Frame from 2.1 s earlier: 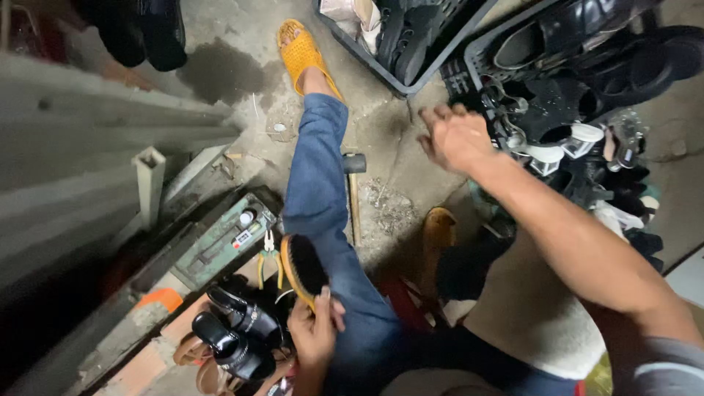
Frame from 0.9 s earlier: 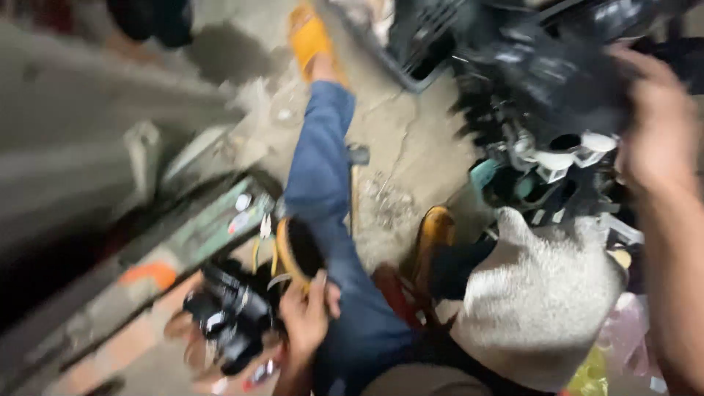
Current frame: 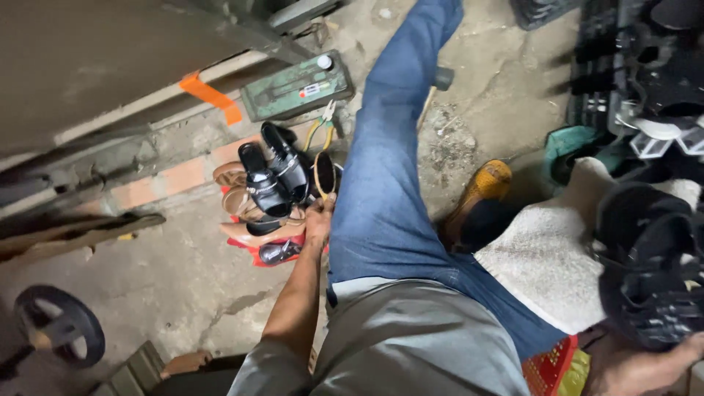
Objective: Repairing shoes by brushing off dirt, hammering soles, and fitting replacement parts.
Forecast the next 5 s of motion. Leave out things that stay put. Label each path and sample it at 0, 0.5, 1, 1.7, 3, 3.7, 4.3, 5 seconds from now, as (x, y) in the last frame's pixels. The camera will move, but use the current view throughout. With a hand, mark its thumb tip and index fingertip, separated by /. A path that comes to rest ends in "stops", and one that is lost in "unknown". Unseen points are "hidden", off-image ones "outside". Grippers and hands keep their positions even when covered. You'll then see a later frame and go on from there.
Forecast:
black strappy platform sandal: (651, 266) (604, 263) (594, 282) (584, 284) (574, 238) (562, 209) (565, 222) (572, 260)
rubber mallet with wooden handle: (436, 87) (436, 87) (430, 94) (422, 89) (547, 230) (579, 268) (512, 303) (553, 258)
left hand: (334, 195)/(330, 210) (322, 158)/(325, 170) (436, 126)/(427, 121) (426, 109)/(406, 123) (554, 270)/(550, 268) (576, 289)/(583, 293) (554, 301)/(545, 312) (546, 275)/(531, 283)
right hand: (683, 326)/(695, 327) (697, 353)/(686, 318) (619, 321)/(678, 313) (655, 320)/(654, 303) (576, 323)/(628, 312) (604, 293)/(670, 282) (608, 303)/(676, 294) (604, 338)/(666, 327)

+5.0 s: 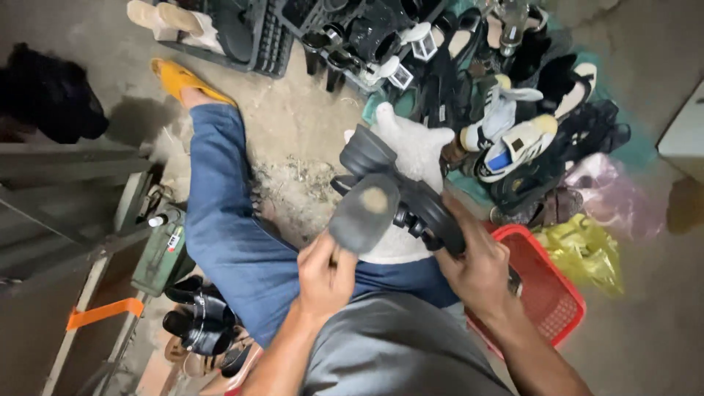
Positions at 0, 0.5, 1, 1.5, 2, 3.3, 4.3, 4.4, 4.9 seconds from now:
black strappy platform sandal: (405, 196) (417, 200) (399, 201) (398, 182) (403, 180) (406, 209) (450, 199) (444, 201) (430, 196)
rubber mallet with wooden handle: (361, 218) (352, 194) (352, 183) (341, 169) (335, 156) (300, 202) (372, 199) (394, 195) (378, 178)
left hand: (348, 239)/(347, 253) (341, 218)/(344, 219) (350, 204)/(355, 188) (329, 191)/(335, 193) (322, 173)/(332, 178) (287, 244)/(307, 274) (374, 225)/(368, 240) (380, 217)/(383, 207) (354, 207)/(350, 226)
right hand: (437, 239)/(444, 202) (445, 246)/(466, 211) (423, 260)/(425, 197) (409, 204)/(421, 157) (421, 205)/(424, 156) (395, 234)/(446, 197) (457, 233)/(507, 201) (454, 236)/(502, 203) (444, 229)/(477, 195)

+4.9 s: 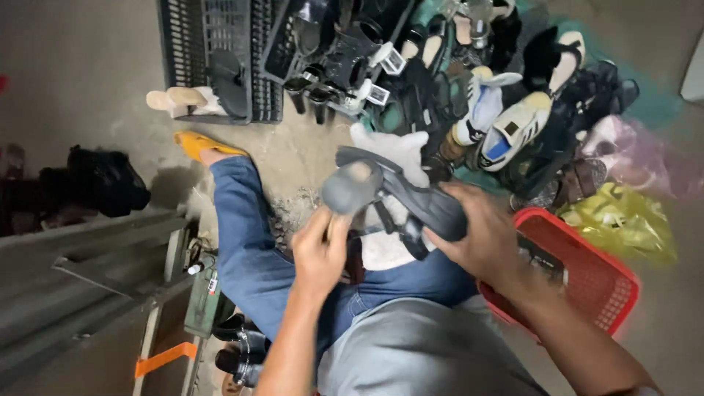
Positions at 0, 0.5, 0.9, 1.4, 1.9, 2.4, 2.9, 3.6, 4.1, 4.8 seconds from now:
black strappy platform sandal: (405, 198) (412, 197) (417, 197) (391, 178) (387, 183) (368, 199) (442, 228) (390, 205) (389, 196) (397, 193)
rubber mallet with wooden handle: (350, 192) (318, 182) (315, 181) (342, 184) (341, 178) (304, 210) (386, 223) (348, 228) (415, 271) (370, 219)
left hand: (334, 222)/(334, 239) (315, 211)/(322, 229) (315, 204)/(322, 225) (334, 210)/(336, 223) (329, 202)/(333, 200) (302, 248)/(296, 274) (360, 259)/(350, 285) (359, 253)/(318, 208) (429, 291)/(394, 242) (398, 221)/(352, 198)
right hand: (426, 226)/(445, 188) (436, 229)/(456, 190) (445, 234)/(467, 190) (376, 201)/(383, 145) (380, 188)/(377, 154) (364, 215)/(361, 168) (437, 260)/(444, 202) (410, 240)/(416, 208) (423, 250)/(421, 207) (414, 238)/(416, 197)

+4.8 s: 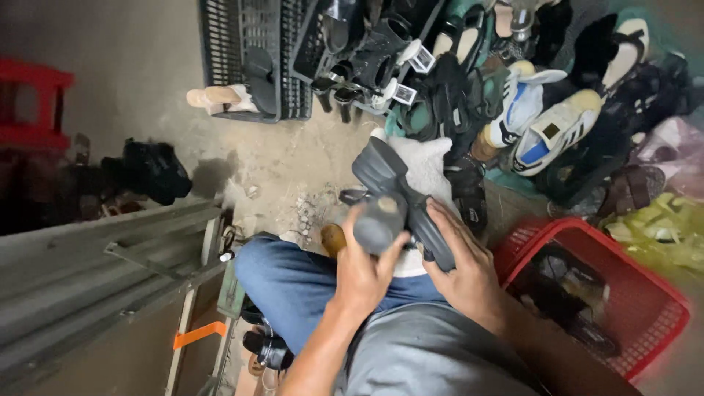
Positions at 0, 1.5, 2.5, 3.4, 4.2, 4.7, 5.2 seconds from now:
black strappy platform sandal: (407, 200) (387, 177) (348, 184) (396, 189) (421, 201) (437, 192) (437, 188)
rubber mallet with wooden handle: (378, 225) (346, 201) (280, 223) (359, 208) (320, 173) (355, 173) (345, 168)
left hand: (406, 229)/(363, 203) (364, 212)/(330, 185) (313, 235)/(273, 206) (388, 220)/(351, 192) (341, 184)/(318, 167) (363, 198)/(352, 188) (344, 201)/(343, 184)
right hand: (423, 246)/(424, 207) (382, 209)/(389, 149) (333, 210)/(339, 165) (415, 230)/(432, 203) (445, 256)/(473, 207) (486, 211)/(494, 180) (469, 193)/(476, 161)

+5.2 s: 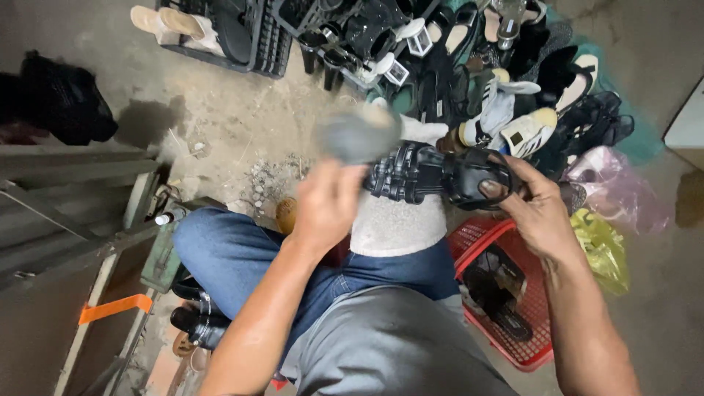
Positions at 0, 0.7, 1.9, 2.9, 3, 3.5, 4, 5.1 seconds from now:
black strappy platform sandal: (438, 176) (444, 174) (422, 180) (406, 163) (403, 160) (414, 133) (410, 139) (450, 145)
rubber mallet with wooden handle: (355, 139) (409, 138) (363, 189) (337, 179) (362, 171) (326, 138) (371, 178) (369, 197)
left hand: (349, 174)/(348, 157) (390, 170)/(393, 146) (355, 208)/(352, 190) (347, 198)/(346, 210) (358, 194)/(355, 207) (324, 177)/(330, 200) (356, 200)/(344, 222) (361, 223)/(360, 205)
right hand: (470, 184)/(479, 155) (469, 175)/(474, 155) (468, 235)/(479, 199) (402, 140)/(412, 123) (402, 141)/(413, 123) (418, 111)/(432, 114) (419, 118)/(440, 122) (462, 149)/(511, 135)

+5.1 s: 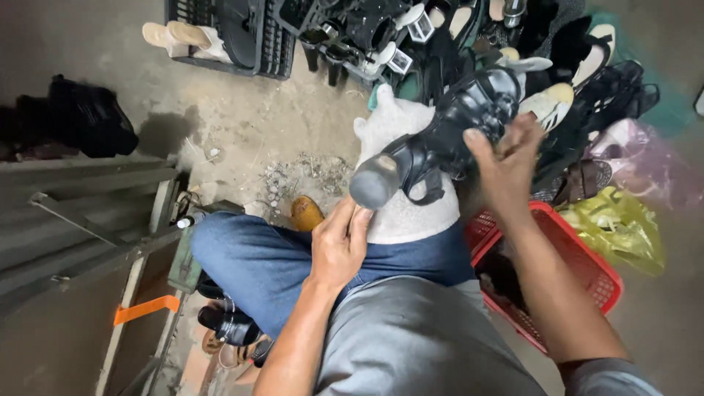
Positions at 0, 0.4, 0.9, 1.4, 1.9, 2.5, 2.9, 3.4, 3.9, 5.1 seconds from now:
wooden shoe brush with black bristles: hidden hidden hidden hidden hidden hidden hidden hidden (239, 292) (252, 284)
black strappy platform sandal: (456, 126) (467, 127) (430, 149) (435, 172) (423, 169) (416, 155) (420, 132) (431, 108) (443, 138) (480, 140)
rubber mallet with wooden handle: (375, 185) (386, 187) (371, 183) (335, 155) (362, 163) (369, 171) (363, 190) (380, 193) (239, 248) (250, 201)
left hand: (369, 211)/(367, 193) (375, 212)/(370, 183) (368, 207)/(360, 181) (340, 189)/(345, 175) (356, 191)/(359, 197) (363, 198)/(363, 213) (355, 220)/(355, 234) (376, 220)/(367, 193) (254, 260)/(250, 253) (278, 281)/(255, 289)
right hand: (468, 130)/(520, 111) (423, 225)/(411, 145) (427, 181)/(430, 136) (410, 153)/(420, 117) (413, 135)/(428, 102) (411, 118)/(431, 85) (422, 102)/(449, 69) (434, 93)/(443, 76) (438, 101)/(455, 107) (486, 99)/(496, 106)

